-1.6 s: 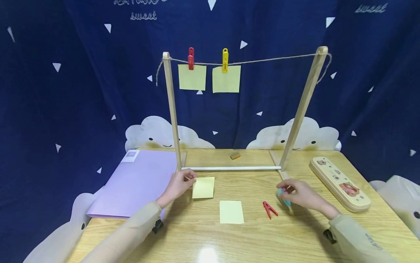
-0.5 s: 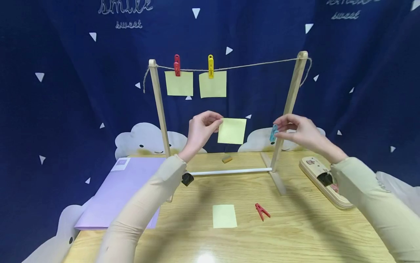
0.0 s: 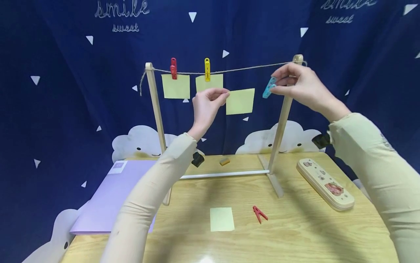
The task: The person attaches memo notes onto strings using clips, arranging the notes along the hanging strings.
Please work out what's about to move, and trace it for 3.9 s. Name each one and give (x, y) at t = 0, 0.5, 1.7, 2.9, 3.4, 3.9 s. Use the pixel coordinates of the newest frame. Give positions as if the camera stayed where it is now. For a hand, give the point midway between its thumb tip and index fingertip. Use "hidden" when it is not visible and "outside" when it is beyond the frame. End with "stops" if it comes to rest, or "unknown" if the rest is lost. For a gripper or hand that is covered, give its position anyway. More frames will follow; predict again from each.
yellow memo note: (240, 102) (243, 93) (240, 93) stops
blue clothespin: (269, 88) (255, 58) (242, 64) (241, 70) stops
left hand: (230, 92) (234, 84) (231, 82) (231, 79) stops
right hand: (273, 84) (259, 54) (245, 57) (244, 63) stops

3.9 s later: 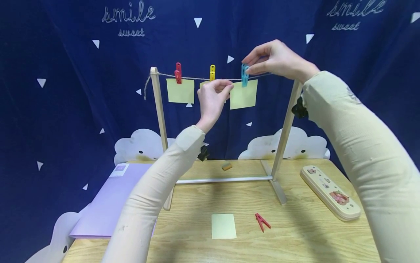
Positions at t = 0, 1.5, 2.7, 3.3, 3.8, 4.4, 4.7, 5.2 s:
left hand: (235, 84) (231, 91) (215, 157) (217, 189) (215, 209) (216, 215) stops
right hand: (247, 68) (249, 64) (270, 152) (268, 193) (269, 209) (265, 217) (264, 220) (261, 223)

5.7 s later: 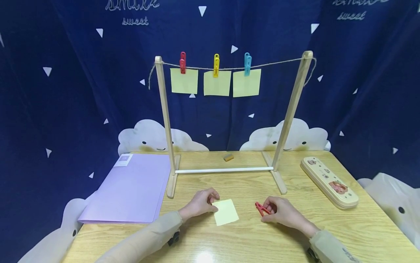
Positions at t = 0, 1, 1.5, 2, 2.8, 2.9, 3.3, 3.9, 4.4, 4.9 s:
yellow memo note: (225, 212) (221, 204) (220, 201) (227, 185) (255, 142) (260, 137) (273, 121) (280, 95) (283, 91) (282, 89)
red clothespin: (262, 209) (263, 208) (263, 202) (272, 181) (289, 123) (293, 119) (299, 95) (295, 54) (294, 51) (290, 50)
left hand: (219, 205) (215, 197) (217, 191) (223, 176) (249, 132) (254, 127) (265, 111) (270, 86) (272, 83) (271, 81)
right hand: (264, 214) (267, 211) (268, 203) (276, 180) (296, 120) (298, 114) (302, 90) (300, 49) (298, 45) (293, 45)

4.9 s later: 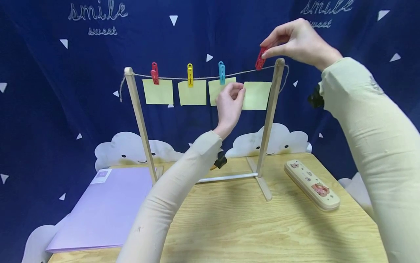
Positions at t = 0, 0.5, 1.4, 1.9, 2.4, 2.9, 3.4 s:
red clothespin: (261, 58) (260, 63) (259, 66) (259, 66) (259, 68) (257, 70) (257, 71)
right hand: (265, 52) (263, 56) (262, 58) (262, 58) (261, 60) (259, 63) (258, 64)

